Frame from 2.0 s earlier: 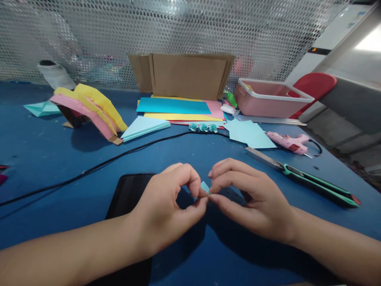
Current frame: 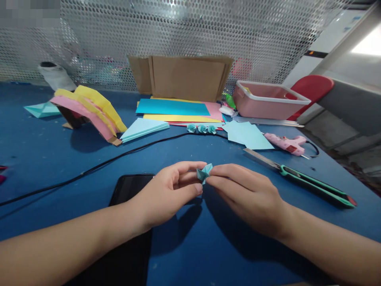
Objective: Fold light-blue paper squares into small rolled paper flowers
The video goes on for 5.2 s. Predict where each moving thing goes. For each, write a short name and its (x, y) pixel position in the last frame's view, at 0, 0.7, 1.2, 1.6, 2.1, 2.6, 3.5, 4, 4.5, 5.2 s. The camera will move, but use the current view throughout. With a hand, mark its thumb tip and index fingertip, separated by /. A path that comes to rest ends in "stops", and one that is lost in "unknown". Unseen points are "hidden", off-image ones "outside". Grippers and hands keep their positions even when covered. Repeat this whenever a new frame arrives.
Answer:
small folded light-blue paper flower: (204, 172) (224, 176) (222, 172) (206, 168) (216, 174) (205, 172) (209, 181) (204, 172) stops
left hand: (208, 187)/(208, 167) (206, 182)/(229, 178) (208, 174)/(227, 175) (210, 167)/(207, 162) (212, 179)/(217, 171) (207, 166)/(204, 163) (212, 180)/(209, 176) (205, 174)/(204, 158) (204, 170)/(201, 171) (207, 174)/(207, 167)
right hand: (217, 180)/(208, 185) (223, 179)/(237, 184) (215, 172)/(219, 181) (215, 177)/(208, 181) (212, 169)/(224, 185) (219, 172)/(211, 174) (212, 182)/(218, 189) (209, 167)/(220, 180) (210, 177)/(214, 187) (204, 180)/(210, 187)

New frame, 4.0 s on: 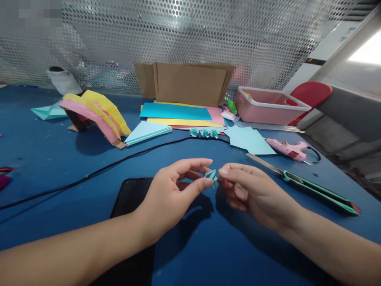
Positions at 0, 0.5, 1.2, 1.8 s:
small folded light-blue paper flower: (212, 177) (215, 177) (212, 179) (212, 186)
left hand: (214, 179)/(212, 163) (213, 175)/(210, 176) (215, 179)/(214, 172) (215, 177)/(214, 182)
right hand: (217, 172)/(228, 185) (218, 182)/(222, 191) (213, 185)/(218, 191) (225, 189)/(214, 192)

